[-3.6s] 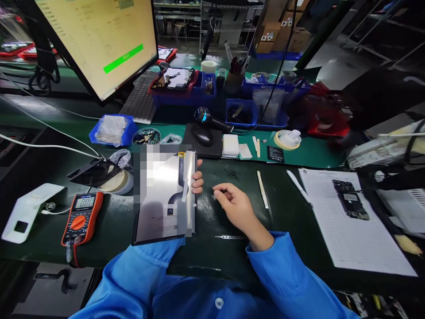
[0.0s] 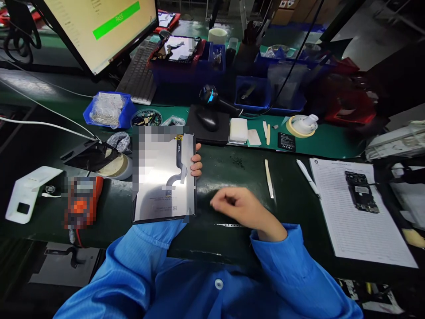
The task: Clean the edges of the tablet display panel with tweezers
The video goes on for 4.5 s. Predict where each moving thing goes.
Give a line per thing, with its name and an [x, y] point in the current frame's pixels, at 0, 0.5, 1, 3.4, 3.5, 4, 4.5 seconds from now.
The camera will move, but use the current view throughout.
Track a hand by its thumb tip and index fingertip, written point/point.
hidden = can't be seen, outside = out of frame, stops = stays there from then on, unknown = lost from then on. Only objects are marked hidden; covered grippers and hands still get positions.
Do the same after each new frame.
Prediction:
silver-backed tablet display panel with flex cable: [166, 176] [171, 176] [166, 177] [166, 157] [164, 159] [163, 157] [165, 156]
left hand: [184, 150]/[197, 144] [187, 153]/[201, 148] [187, 148]/[198, 142] [195, 154]/[206, 158] [191, 151]/[204, 156] [187, 152]/[201, 156] [191, 148]/[206, 155]
right hand: [213, 203]/[212, 207] [196, 208]/[198, 213] [206, 224]/[206, 230] [214, 193]/[215, 197] [215, 192]/[214, 195] [215, 193]/[210, 185] [217, 190]/[211, 192]

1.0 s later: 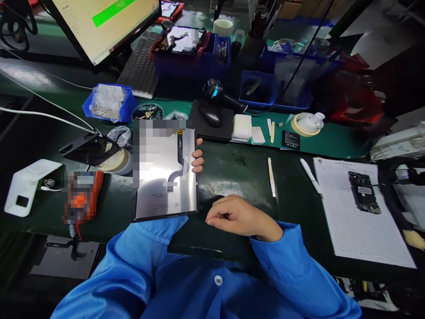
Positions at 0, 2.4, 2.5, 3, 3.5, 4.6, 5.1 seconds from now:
silver-backed tablet display panel with flex cable: [167, 173] [167, 152] [165, 155] [164, 152] [167, 151] [162, 150] [161, 150]
left hand: [188, 143]/[200, 138] [197, 149]/[208, 154] [193, 147]/[206, 151] [189, 147]/[203, 151] [194, 143]/[209, 150] [187, 143]/[203, 147] [188, 148]/[206, 150]
right hand: [208, 221]/[207, 227] [216, 190]/[216, 194] [217, 188]/[215, 192] [216, 189]/[212, 182] [219, 187]/[213, 189] [222, 188]/[216, 181] [211, 189]/[212, 191]

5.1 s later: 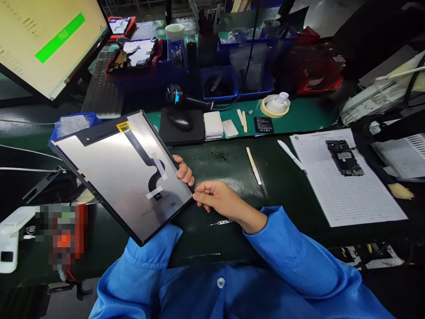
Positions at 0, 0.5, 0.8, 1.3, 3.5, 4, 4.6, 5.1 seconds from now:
silver-backed tablet display panel with flex cable: [129, 173] [122, 177] [123, 179] [118, 180] [141, 193] [131, 196] [116, 201] [117, 199]
left hand: [157, 164]/[178, 160] [155, 167]/[170, 159] [152, 165]/[168, 157] [151, 167]/[167, 157] [165, 170]/[178, 176] unknown
right hand: [191, 197]/[194, 198] [196, 191]/[197, 196] [197, 194]/[197, 200] [195, 204]/[193, 210] [195, 185]/[203, 191] [196, 183]/[197, 187] [203, 192]/[198, 194] [216, 188]/[213, 194]

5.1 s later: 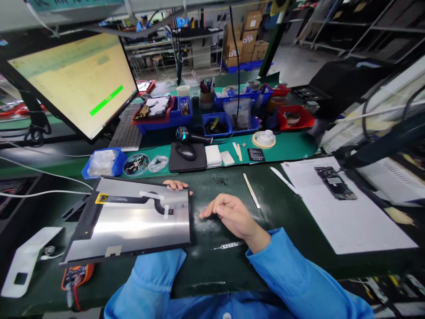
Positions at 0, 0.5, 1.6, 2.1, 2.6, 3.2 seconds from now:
left hand: [164, 190]/[171, 189] [166, 188]/[180, 194] unknown
right hand: [215, 207]/[214, 213] [205, 200]/[206, 199] [200, 210]/[198, 216] [198, 222]/[197, 226] [211, 230]/[209, 236] [193, 219]/[192, 218]

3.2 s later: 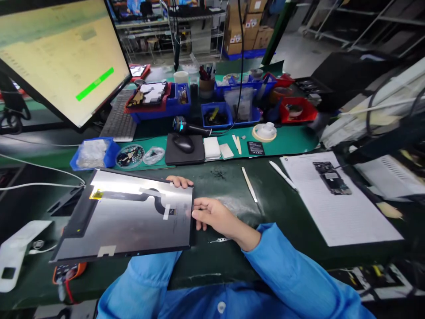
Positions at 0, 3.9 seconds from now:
left hand: [152, 195]/[175, 188] [159, 171]/[175, 172]
right hand: [190, 213]/[189, 211] [211, 210]/[209, 216]

